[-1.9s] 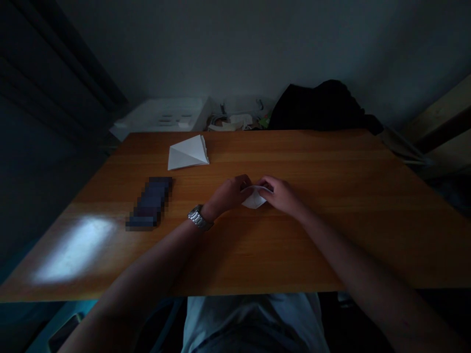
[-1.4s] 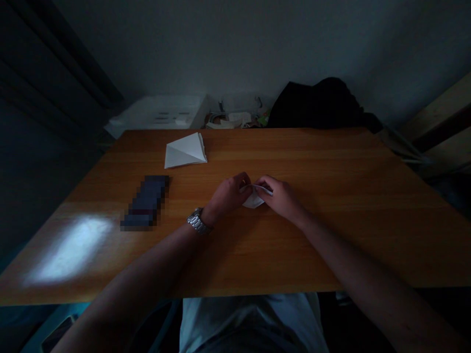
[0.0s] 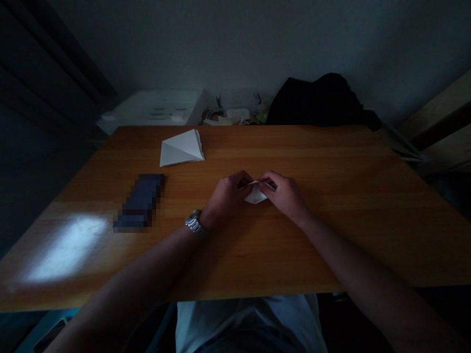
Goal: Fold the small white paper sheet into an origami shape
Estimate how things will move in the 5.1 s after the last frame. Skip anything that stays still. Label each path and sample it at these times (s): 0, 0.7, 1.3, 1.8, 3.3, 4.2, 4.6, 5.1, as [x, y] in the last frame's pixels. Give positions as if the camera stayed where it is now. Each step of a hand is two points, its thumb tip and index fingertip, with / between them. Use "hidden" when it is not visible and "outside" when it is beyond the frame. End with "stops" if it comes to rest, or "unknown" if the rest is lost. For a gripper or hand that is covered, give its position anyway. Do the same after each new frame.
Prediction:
left hand: [254, 187]/[253, 186] [249, 185]/[251, 180] [251, 186]/[253, 176] [252, 187]/[252, 182] [255, 180]/[251, 182] [253, 183]/[251, 185] stops
right hand: [258, 184]/[258, 184] [261, 184]/[256, 180] [262, 182]/[260, 177] [261, 190]/[259, 185] [259, 187]/[258, 181] [264, 177]/[264, 178] [265, 177]/[264, 180] [261, 183]/[261, 181]

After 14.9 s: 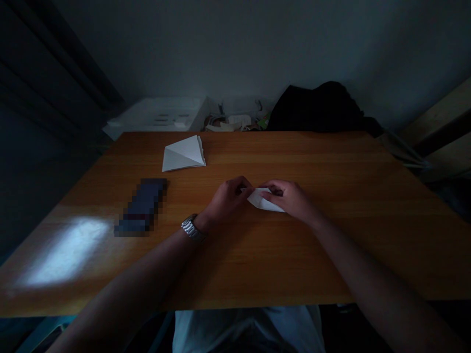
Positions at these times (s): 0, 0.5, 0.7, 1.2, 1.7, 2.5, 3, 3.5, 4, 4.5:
small folded white origami paper: [262, 200] [262, 199] [261, 200] [261, 199] [260, 199] [257, 200] [258, 195] [258, 199] [252, 186] [258, 189]
right hand: [261, 194]/[260, 192] [263, 192]/[262, 193] [262, 192]/[261, 194] [263, 190]/[261, 193] [262, 192]/[263, 194] [264, 192]/[263, 195] [268, 184]/[266, 188] [268, 182]/[268, 186] [261, 189]/[261, 188] [259, 195]/[263, 190]

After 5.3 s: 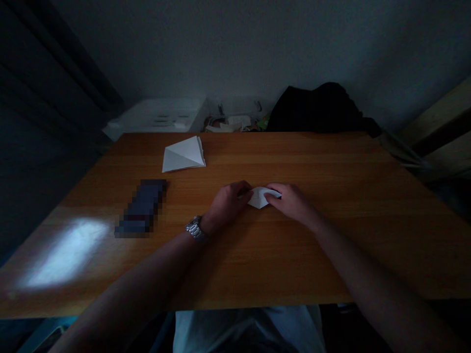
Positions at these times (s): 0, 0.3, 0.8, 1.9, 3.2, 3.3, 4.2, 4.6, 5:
left hand: [252, 193]/[252, 193] [252, 195]/[252, 196] [252, 197]/[252, 197] [255, 189]/[258, 185] [255, 190]/[255, 187] [256, 191]/[256, 188] [253, 184]/[250, 187] [254, 187]/[254, 181] [256, 190]/[257, 186]
right hand: [264, 195]/[261, 194] [261, 194]/[260, 196] [262, 195]/[261, 199] [265, 188]/[262, 184] [262, 190]/[262, 189] [263, 189]/[263, 189] [262, 190]/[263, 188] [267, 182]/[268, 184] [270, 180]/[270, 183]

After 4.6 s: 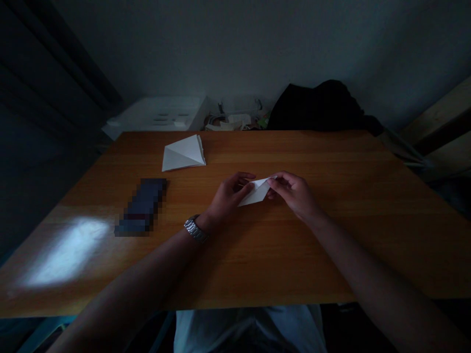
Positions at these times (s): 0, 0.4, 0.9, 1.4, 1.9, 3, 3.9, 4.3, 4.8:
small folded white origami paper: [257, 191] [260, 194] [261, 195] [263, 198] [264, 187] [258, 193] stops
left hand: [254, 186]/[254, 180] [257, 189]/[258, 184] [258, 191]/[259, 185] [261, 191]/[263, 195] [262, 197]/[258, 178] [251, 195]/[257, 191] [253, 195]/[257, 194] [251, 196]/[257, 184] [254, 188]/[255, 188]
right hand: [268, 181]/[268, 182] [270, 178]/[271, 182] [271, 179]/[268, 182] [269, 179]/[265, 181] [276, 173]/[274, 175] [262, 190]/[259, 190] [263, 191]/[258, 190] [262, 190]/[261, 189] [260, 190]/[263, 189]

